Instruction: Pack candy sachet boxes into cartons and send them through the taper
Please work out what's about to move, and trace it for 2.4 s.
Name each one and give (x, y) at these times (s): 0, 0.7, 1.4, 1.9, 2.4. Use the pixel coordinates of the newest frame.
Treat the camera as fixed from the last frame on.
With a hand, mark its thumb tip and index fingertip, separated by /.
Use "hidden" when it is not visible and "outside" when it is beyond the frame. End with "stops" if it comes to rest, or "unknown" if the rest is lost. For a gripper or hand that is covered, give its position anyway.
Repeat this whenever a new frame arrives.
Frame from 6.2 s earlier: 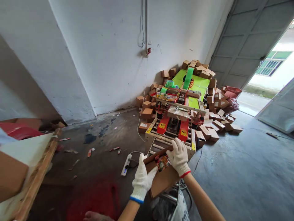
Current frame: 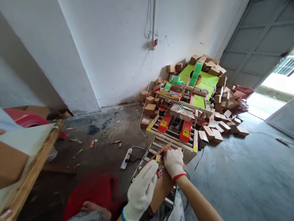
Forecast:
brown carton of candy sachets: (161, 175) (162, 180) (165, 180) (166, 154) (172, 136)
left hand: (153, 174)/(155, 162) (158, 183)/(159, 180) (162, 173)/(166, 161) (143, 174)/(147, 166) outside
right hand: (166, 154)/(168, 157) (174, 163)/(179, 156) (167, 172)/(167, 159) (163, 168)/(165, 150) (149, 179)/(153, 165)

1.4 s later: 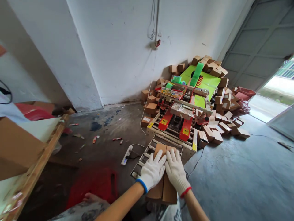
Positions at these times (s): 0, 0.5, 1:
brown carton of candy sachets: (164, 174) (166, 150) (172, 133)
left hand: (161, 166)/(166, 155) (143, 167)/(147, 160) outside
right hand: (166, 166)/(166, 154) (162, 163)/(165, 146) (149, 173)/(153, 159)

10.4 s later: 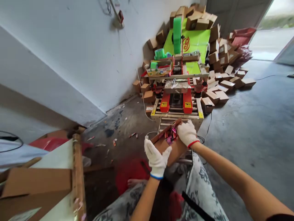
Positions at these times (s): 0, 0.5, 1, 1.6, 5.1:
brown carton of candy sachets: (170, 143) (172, 145) (174, 144) (178, 145) hidden
brown carton of candy sachets with white label: (37, 195) (37, 195) (37, 195) (37, 195) (176, 148)
left hand: (168, 148)/(150, 139) (167, 148)/(151, 141) (167, 149)/(152, 142) (169, 150)/(160, 143) (165, 151)/(160, 142)
right hand: (179, 128)/(180, 131) (176, 128)/(176, 123) (169, 134)/(170, 133) (174, 147)/(174, 137) (182, 134)/(182, 128)

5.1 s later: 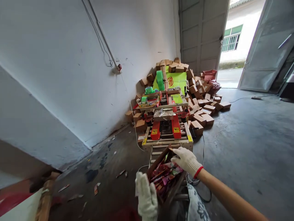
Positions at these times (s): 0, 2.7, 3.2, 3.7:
brown carton of candy sachets with white label: (165, 177) hidden hidden (165, 170)

